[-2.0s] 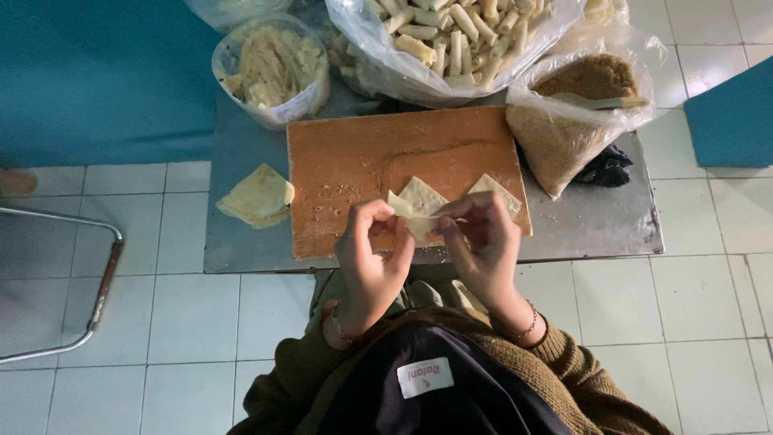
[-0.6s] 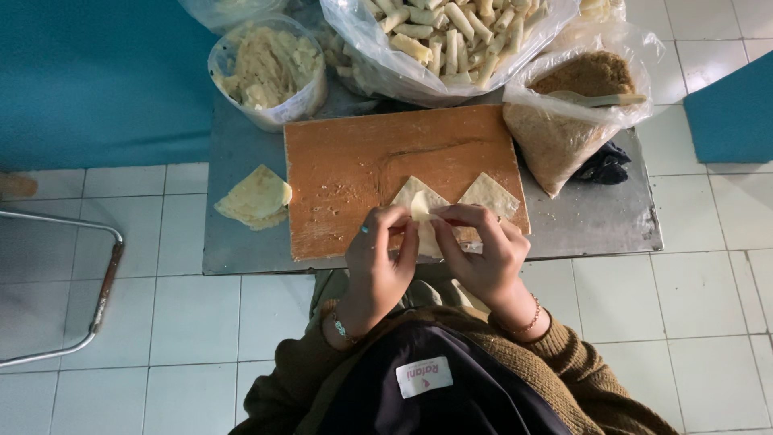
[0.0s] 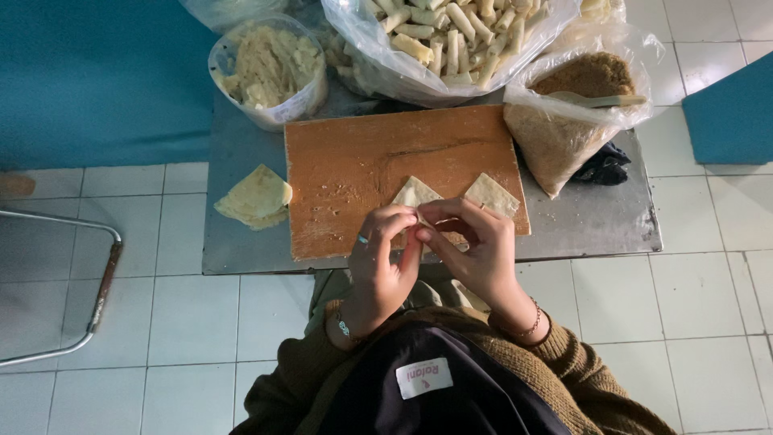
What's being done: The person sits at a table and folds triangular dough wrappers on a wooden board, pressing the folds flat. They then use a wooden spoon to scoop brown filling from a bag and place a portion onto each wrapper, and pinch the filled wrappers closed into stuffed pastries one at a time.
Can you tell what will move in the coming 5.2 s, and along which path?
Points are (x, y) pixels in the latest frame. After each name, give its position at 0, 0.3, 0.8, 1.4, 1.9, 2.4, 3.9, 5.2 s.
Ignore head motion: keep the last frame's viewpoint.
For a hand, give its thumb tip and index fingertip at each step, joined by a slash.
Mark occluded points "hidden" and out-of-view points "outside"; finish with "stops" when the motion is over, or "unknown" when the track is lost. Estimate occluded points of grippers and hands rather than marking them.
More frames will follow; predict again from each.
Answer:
pale triangular dough wrapper with ragged edge: (427, 236) (428, 240) (421, 226) (433, 232) (437, 244) (441, 230) (443, 241) (431, 182)
pale triangular dough wrapper: (422, 229) (423, 237) (413, 225) (426, 230) (432, 245) (435, 231) (422, 234) (326, 183)
left hand: (415, 228)/(410, 217) (410, 234)/(404, 236) (432, 236)/(402, 206) (406, 225)/(382, 215) (419, 231)/(407, 227) (432, 236)/(410, 208) (445, 241)/(429, 218) (299, 175)/(304, 169)
right hand: (422, 232)/(425, 209) (441, 218)/(438, 211) (439, 223)/(434, 214) (462, 202)/(457, 200) (433, 217)/(452, 213) (455, 211)/(464, 211) (442, 225)/(448, 216) (434, 175)/(427, 161)

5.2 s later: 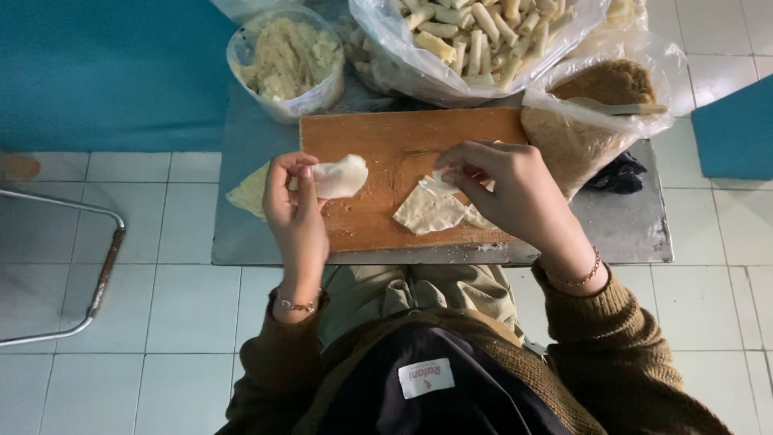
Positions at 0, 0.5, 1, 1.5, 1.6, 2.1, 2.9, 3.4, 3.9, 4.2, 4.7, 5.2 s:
pale triangular dough wrapper with ragged edge: (444, 182) (456, 192) (456, 195) (453, 196) (438, 192) (398, 176) (350, 148) stops
pale triangular dough wrapper: (337, 179) (352, 223) (363, 228) (356, 225) (359, 227) (354, 225) (354, 225) (352, 221) (378, 238) (381, 248) (390, 257) (411, 248)
left hand: (310, 170)/(315, 164) (331, 263)/(330, 249) (367, 231)/(361, 225) (361, 248)/(350, 231) (373, 239)/(366, 213) (375, 176)/(376, 170) (311, 179)/(312, 158) (352, 249)/(340, 222) (367, 238)/(367, 236) (370, 244)/(370, 241) (378, 266)/(385, 241) (375, 264)/(404, 202)
right hand: (447, 176)/(441, 161) (466, 170)/(466, 157) (473, 178)/(472, 168) (458, 178)/(451, 163) (440, 179)/(433, 168) (419, 166)/(407, 144) (397, 170)/(375, 149) (367, 253)/(361, 240) (399, 234)/(390, 226) (412, 254)/(399, 231) (404, 241)/(387, 205) (445, 222)/(429, 187)

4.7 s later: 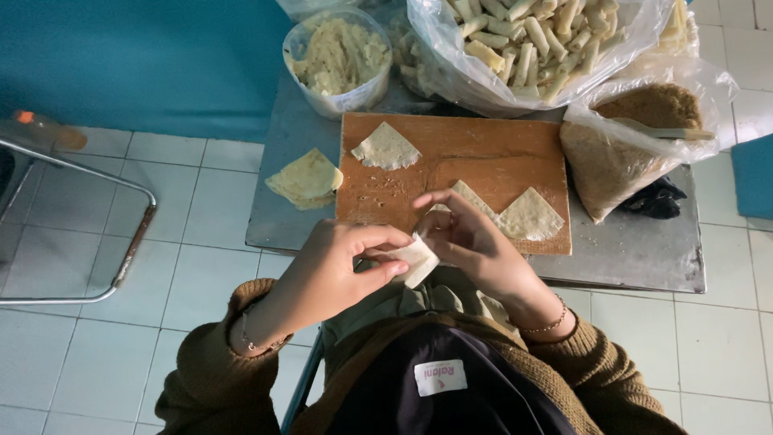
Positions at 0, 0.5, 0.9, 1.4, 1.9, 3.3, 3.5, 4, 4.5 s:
pale triangular dough wrapper: (413, 259) (433, 251) (428, 230) (401, 230) (406, 235) (375, 199) (373, 202) (386, 205) (386, 205)
left hand: (400, 266)/(411, 242) (400, 262)/(435, 205) (403, 258)/(424, 200) (382, 243)/(392, 213) (389, 260)/(389, 209) (350, 214)/(360, 206) (346, 220)/(358, 211) (298, 182)/(296, 159) (301, 177)/(289, 168)
right hand: (428, 245)/(415, 207) (471, 230)/(458, 194) (436, 257)/(442, 189) (413, 267)/(405, 239) (416, 247)/(403, 230) (412, 218)/(387, 200) (415, 223)/(390, 203) (490, 203)/(475, 191) (477, 223)/(473, 212)

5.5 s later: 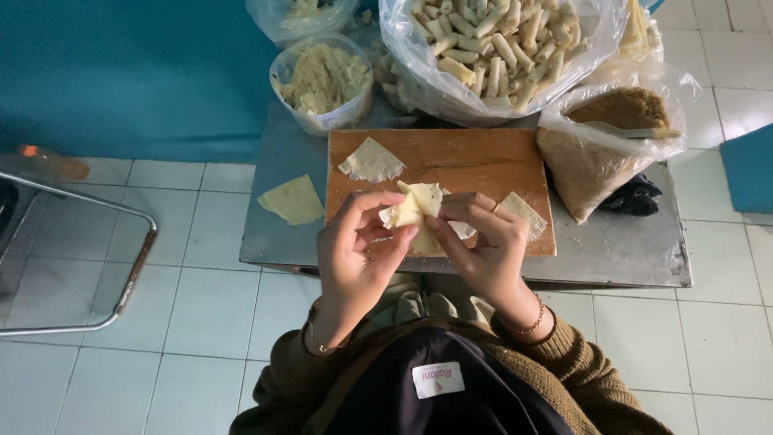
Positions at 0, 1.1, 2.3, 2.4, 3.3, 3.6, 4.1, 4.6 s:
stack of yellowish dough wrappers: (413, 208) (380, 240) (339, 213) (340, 212) (414, 219) (410, 220) (412, 238) (405, 256)
pale dough wrapper with blunt corner: hidden (454, 210) (433, 167) (430, 169) (439, 165) stops
left hand: (413, 231)/(398, 200) (346, 239)/(334, 194) (326, 210)/(297, 176) (328, 210)/(298, 175) (422, 235)/(414, 211) (420, 236)/(406, 209) (409, 244)/(395, 212) (375, 251)/(366, 209)
right hand: (434, 221)/(439, 212) (494, 185)/(470, 178) (447, 156)/(440, 142) (439, 150)/(429, 143) (429, 250)/(436, 212) (435, 244)/(433, 218) (483, 206)/(469, 212) (491, 199)/(475, 201)

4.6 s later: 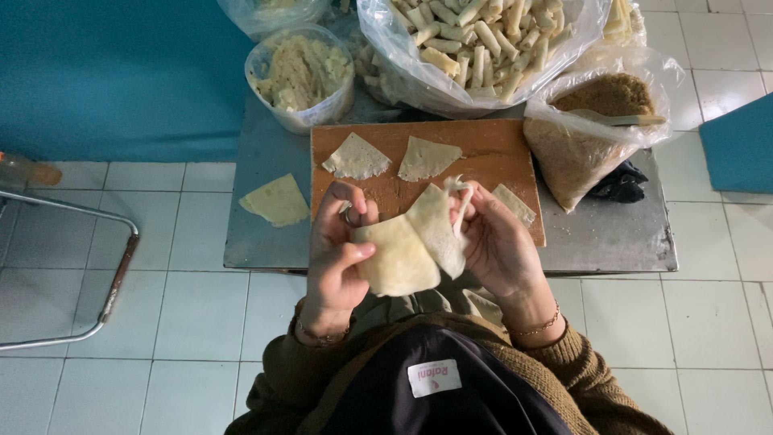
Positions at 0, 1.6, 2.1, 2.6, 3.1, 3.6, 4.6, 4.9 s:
stack of yellowish dough wrappers: (396, 255) (187, 237) (264, 194) (382, 224) (422, 248) (407, 239) (280, 185) (279, 183)
torn pale dough wrapper: (441, 222) (328, 140) (302, 72) outside stops
pale triangular dough wrapper: hidden hidden hidden hidden hidden (451, 207) (535, 163) (485, 159)
left hand: (365, 248)/(354, 206) (179, 240)/(149, 211) (292, 191)/(269, 167) (406, 236)/(383, 189) (418, 250)/(399, 199) (374, 251)/(362, 199) (268, 192)/(264, 185) (262, 204)/(247, 194)
right hand: (480, 190)/(464, 193) (342, 132)/(355, 111) unknown

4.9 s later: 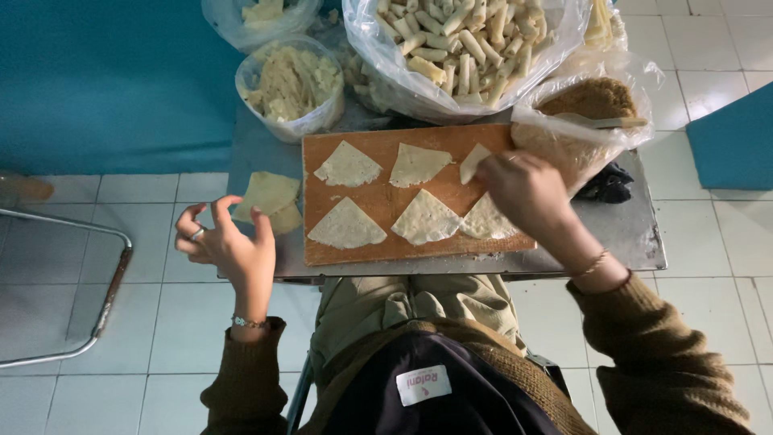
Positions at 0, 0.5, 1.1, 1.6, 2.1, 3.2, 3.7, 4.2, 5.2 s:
pale triangular dough wrapper: (476, 163) (477, 170) (475, 171) (472, 165) (468, 164) (489, 154) stops
left hand: (256, 213)/(240, 204) (269, 209)/(262, 203) (289, 209)/(291, 205) (287, 211)/(286, 203) (289, 205)/(286, 198) (253, 190)/(244, 176) (247, 192)/(237, 176) (258, 190)/(248, 175) (365, 198)/(363, 175)
right hand: (488, 172)/(496, 170) (508, 170)/(498, 162) (483, 150)/(485, 143) (485, 141)/(485, 129) (479, 149)/(467, 137) (293, 87)/(313, 72) (299, 96)/(313, 61) (318, 79)/(317, 69) (392, 174)/(378, 153)

